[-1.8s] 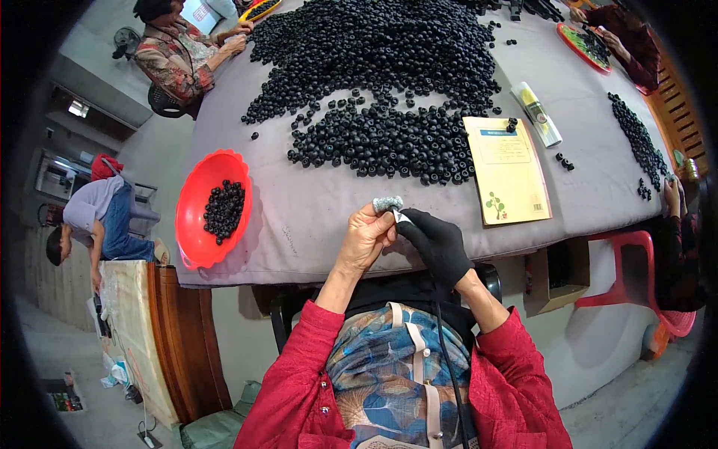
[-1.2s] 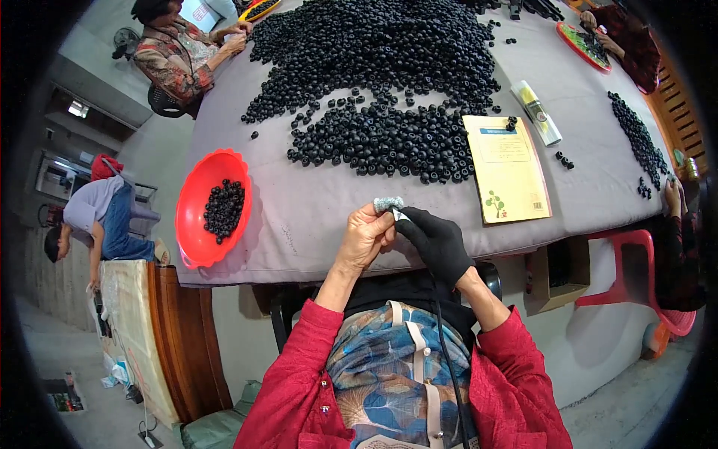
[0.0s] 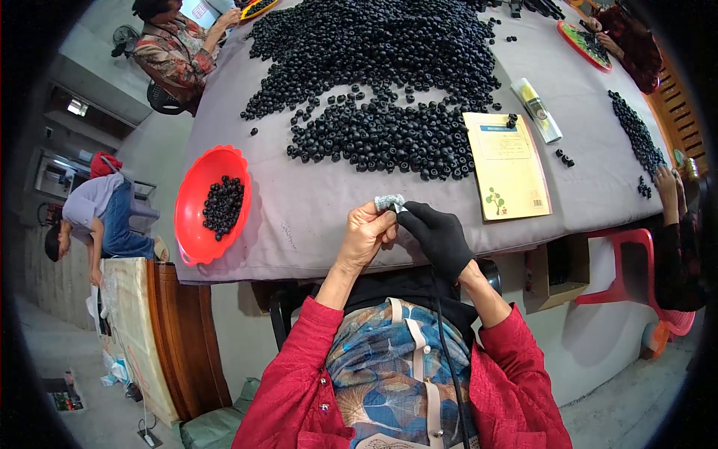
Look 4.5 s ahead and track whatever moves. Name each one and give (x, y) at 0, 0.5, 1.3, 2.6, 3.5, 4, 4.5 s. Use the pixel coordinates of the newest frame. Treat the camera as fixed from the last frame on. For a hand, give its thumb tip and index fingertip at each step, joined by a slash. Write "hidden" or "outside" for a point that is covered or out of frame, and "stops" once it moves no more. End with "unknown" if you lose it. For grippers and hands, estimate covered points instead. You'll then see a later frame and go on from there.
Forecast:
small metal trimming blade: (401, 209) (400, 212) (400, 210) (404, 208) (416, 206) (404, 212) (405, 213)
small black ring-shaped part: hidden hidden hidden (375, 167) (397, 206) (393, 203) (385, 205)
left hand: (393, 211)/(400, 206) (390, 206)/(396, 203) (386, 206)/(394, 205) (377, 173)/(373, 162) (399, 211)/(402, 203) (397, 206)/(400, 196) (387, 207)/(390, 203)
right hand: (406, 218)/(402, 207) (404, 225)/(401, 209) (406, 219)/(402, 206) (408, 219)/(406, 208) (417, 216)/(416, 201) (407, 222)/(403, 208) (406, 225)/(404, 215)

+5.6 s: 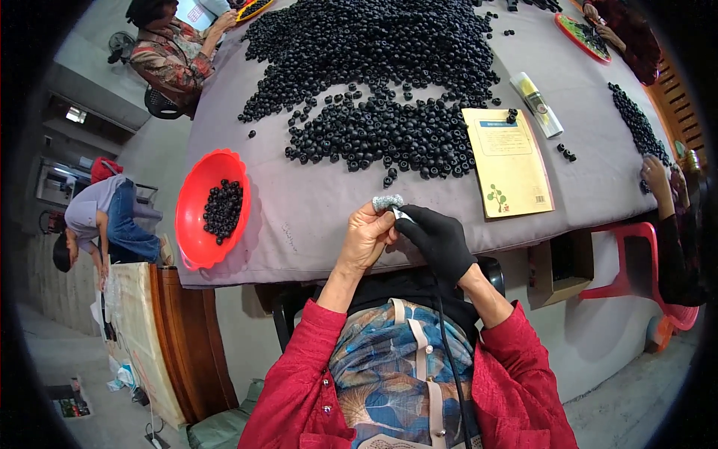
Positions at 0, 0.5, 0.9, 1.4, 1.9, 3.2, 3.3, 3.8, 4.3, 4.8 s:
small black ring-shaped part: (392, 208) (391, 209) (390, 208) (390, 209) (390, 208) (390, 209) (389, 208) (391, 209) (392, 210) (355, 209)
left hand: (391, 210)/(397, 204) (390, 211)/(396, 206) (390, 210)/(396, 206) (391, 210)/(397, 206) (391, 210)/(398, 205) (390, 213)/(396, 205) (389, 212)/(395, 203) (390, 212)/(395, 204) (391, 212)/(398, 206) (352, 213)/(355, 207)

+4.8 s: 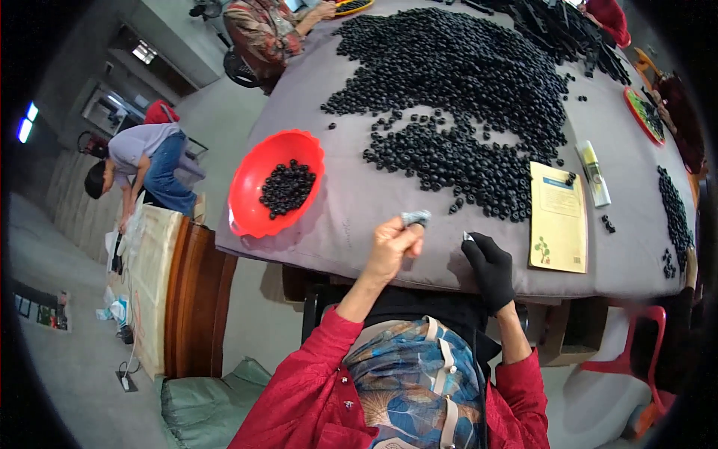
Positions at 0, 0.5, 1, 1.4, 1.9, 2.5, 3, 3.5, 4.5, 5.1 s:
small black ring-shaped part: (453, 209) (453, 209) (451, 206) (461, 227) (457, 229) stops
left hand: (415, 227)/(419, 222) (346, 194)/(343, 182) (453, 212)/(446, 205) (454, 223)/(460, 227) (452, 226)/(461, 230) (449, 228)/(456, 226) unknown

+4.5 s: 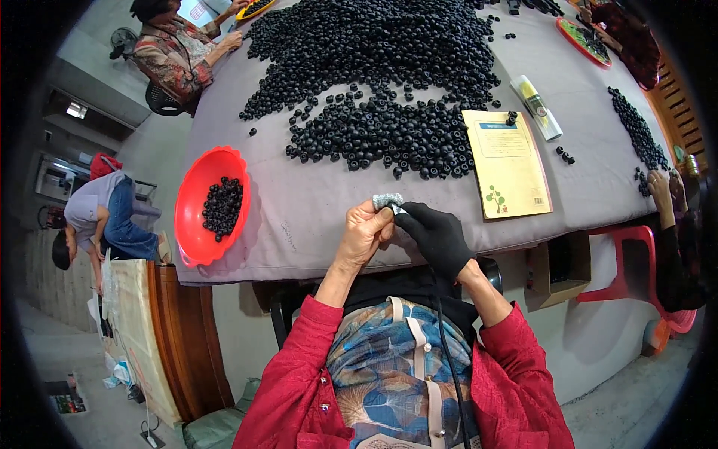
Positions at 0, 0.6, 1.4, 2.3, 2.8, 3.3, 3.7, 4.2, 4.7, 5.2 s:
small metal trimming blade: (398, 210) (400, 210) (397, 207) (403, 207) (417, 198) (405, 208) (404, 212) (403, 211) stops
small black ring-shaped part: (397, 172) (397, 172) (397, 172) (397, 172) (394, 172) (393, 200) (391, 204) stops
left hand: (390, 207)/(399, 205) (391, 207)/(399, 202) (388, 204)/(397, 201) (323, 184)/(318, 183) (400, 175)/(391, 165) (390, 203)/(397, 195) (391, 205)/(396, 198) stops
right hand: (403, 220)/(401, 206) (405, 223)/(402, 210) (405, 218)/(401, 205) (408, 217)/(407, 207) (421, 208)/(417, 200) (408, 218)/(405, 212) (402, 220)/(403, 211) stops

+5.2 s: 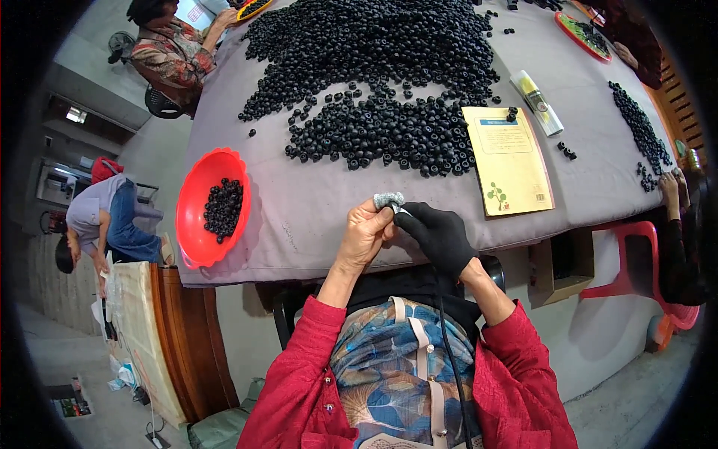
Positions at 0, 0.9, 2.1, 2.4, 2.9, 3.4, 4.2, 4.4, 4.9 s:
small black ring-shaped part: hidden hidden hidden hidden hidden hidden hidden (386, 179) (395, 202)
left hand: (390, 206)/(399, 201) (392, 209)/(401, 201) (392, 207)/(398, 198) (392, 206)/(400, 200) (243, 206)/(238, 195) (364, 178)/(361, 170) (388, 185)/(382, 179) (387, 184)/(381, 177) (393, 203)/(403, 198)

